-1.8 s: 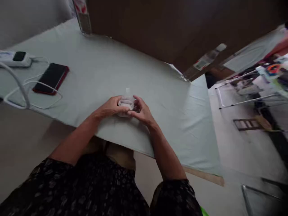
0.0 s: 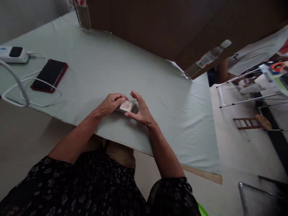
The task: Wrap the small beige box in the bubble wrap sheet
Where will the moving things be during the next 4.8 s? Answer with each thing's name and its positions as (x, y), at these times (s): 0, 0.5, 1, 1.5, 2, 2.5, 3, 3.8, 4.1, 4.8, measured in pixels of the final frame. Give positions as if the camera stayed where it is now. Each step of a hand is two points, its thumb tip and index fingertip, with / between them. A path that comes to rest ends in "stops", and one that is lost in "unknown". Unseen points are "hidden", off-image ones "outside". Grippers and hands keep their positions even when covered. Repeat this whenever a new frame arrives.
small beige box: (127, 107) (127, 100) (127, 99) (126, 99) (128, 104) (127, 106) (128, 104) (128, 104) (128, 104) (144, 98)
bubble wrap sheet: (128, 106) (128, 100) (127, 100) (126, 99) (132, 97) (132, 96) (132, 97) (128, 96) (129, 102) (129, 102)
left hand: (127, 99)/(128, 101) (122, 101)/(123, 88) (124, 104)/(124, 88) (125, 103)/(125, 89) (127, 104)/(126, 85) (129, 102)/(130, 93) (123, 99)/(122, 99) (122, 97)/(123, 89) (117, 96)/(118, 97) (121, 109)/(122, 100)
right hand: (124, 113)/(130, 91) (127, 106)/(133, 90) (131, 100)/(131, 97) (129, 96)/(127, 100) (137, 69)/(136, 72) (139, 81)/(143, 86) (144, 94)/(144, 98) (134, 101)/(133, 96) (128, 127)/(125, 125) (143, 103)/(146, 92)

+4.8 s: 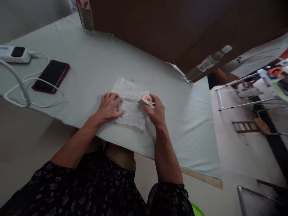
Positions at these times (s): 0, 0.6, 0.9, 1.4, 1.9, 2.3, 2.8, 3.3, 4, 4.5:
small beige box: (145, 100) (161, 106) (161, 106) (160, 106) (129, 101) stops
bubble wrap sheet: (130, 104) (129, 102) (129, 102) (129, 102) (129, 102) (129, 102) (129, 102) (131, 95) (130, 96) (131, 93)
left hand: (122, 110)/(123, 102) (122, 109)/(123, 99) (117, 115)/(120, 98) (117, 114)/(120, 97) (118, 114)/(121, 97) (117, 114)/(121, 97) (117, 113)/(121, 98) (125, 101)/(124, 100) (128, 99)/(124, 101) (128, 98)/(124, 100)
right hand: (144, 105)/(147, 95) (128, 114)/(132, 100) (131, 119)/(136, 102) (156, 106)/(163, 98) (131, 105)/(128, 95) (130, 107)/(128, 95) (131, 123)/(129, 123) (138, 99)/(138, 102) (137, 98)/(137, 101) (126, 106)/(126, 102)

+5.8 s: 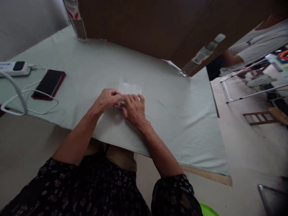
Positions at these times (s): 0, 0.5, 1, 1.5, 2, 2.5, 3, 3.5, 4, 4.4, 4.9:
bubble wrap sheet: (130, 92) (129, 93) (131, 98) (132, 98) (131, 98) (129, 96) (132, 96) (129, 99) (131, 97) (130, 99) (125, 107)
left hand: (120, 98)/(121, 98) (121, 102)/(124, 102) (122, 103)/(126, 100) (125, 102)/(127, 100) (125, 103)/(127, 100) (126, 104)/(128, 100) (128, 104)/(127, 97) (124, 106)/(129, 97) (126, 108)/(133, 102) (126, 107)/(126, 96) (124, 106)/(123, 101)
right hand: (122, 106)/(121, 97) (124, 108)/(123, 103) (139, 100)/(145, 98) (135, 102)/(144, 98) (134, 103)/(142, 94) (129, 97)/(137, 89) (129, 105)/(127, 92) (140, 99)/(142, 97) (128, 95)/(133, 95) (127, 98)/(126, 100) (125, 110)/(123, 102)

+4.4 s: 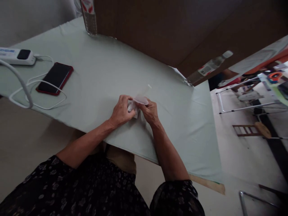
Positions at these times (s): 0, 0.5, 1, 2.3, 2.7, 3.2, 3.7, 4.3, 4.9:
bubble wrap sheet: (138, 103) (131, 110) (134, 108) (135, 108) (134, 108) (133, 109) (132, 109) (132, 110) (128, 111)
left hand: (132, 110)/(133, 99) (130, 109)/(130, 104) (136, 113)/(135, 102) (135, 116)/(135, 107) (136, 115)/(134, 103) (135, 110)/(132, 98) (132, 108)/(132, 99) (131, 109)/(132, 98) (131, 104)/(131, 99)
right hand: (135, 102)/(134, 103) (131, 113)/(130, 105) (138, 105)/(136, 110) (142, 103)/(142, 101) (140, 103)/(138, 104) (131, 115)/(134, 105) (132, 113)/(133, 102) (132, 100)/(133, 102) (132, 110)/(129, 107)

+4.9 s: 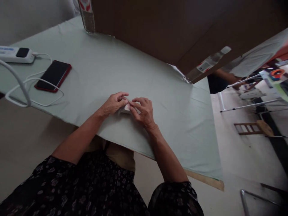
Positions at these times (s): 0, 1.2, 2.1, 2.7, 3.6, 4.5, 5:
small beige box: (127, 108) (128, 106) (130, 104) (131, 106) (133, 108) (133, 106) (133, 106)
bubble wrap sheet: (126, 107) (128, 106) (129, 104) (134, 102) (134, 104) (134, 100) (131, 99)
left hand: (129, 101)/(129, 96) (125, 107)/(126, 91) (129, 103)/(127, 92) (131, 105)/(129, 90) (128, 105)/(129, 103) (119, 98)/(117, 100) (118, 96)/(116, 98)
right hand: (130, 106)/(127, 103) (125, 112)/(130, 95) (132, 101)/(130, 103) (140, 78)/(138, 79) (134, 95)/(138, 101) (151, 109)/(150, 112) (134, 106)/(136, 98)

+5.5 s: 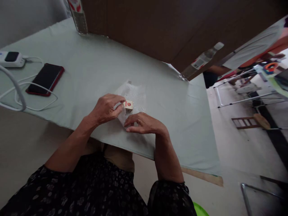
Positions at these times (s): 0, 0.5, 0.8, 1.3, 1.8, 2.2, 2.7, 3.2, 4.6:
small beige box: (129, 107) (127, 106) (158, 103) (159, 103) (159, 103) (158, 103) (127, 102) stops
bubble wrap sheet: (131, 104) (126, 103) (126, 103) (126, 103) (126, 103) (126, 103) (126, 103) (126, 103) (129, 96)
left hand: (122, 105)/(125, 103) (120, 116)/(121, 107) (120, 112)/(117, 100) (120, 110)/(116, 96) (118, 116)/(117, 99) (118, 116)/(117, 98) (118, 116)/(118, 99) (118, 116)/(117, 99) (121, 99)/(119, 100)
right hand: (125, 130)/(124, 129) (128, 111)/(127, 99) (156, 105)/(159, 97) (130, 120)/(131, 104) (136, 111)/(136, 105) (157, 105)/(160, 98) (128, 107)/(127, 95) (130, 108)/(130, 96) (129, 101)/(131, 103)

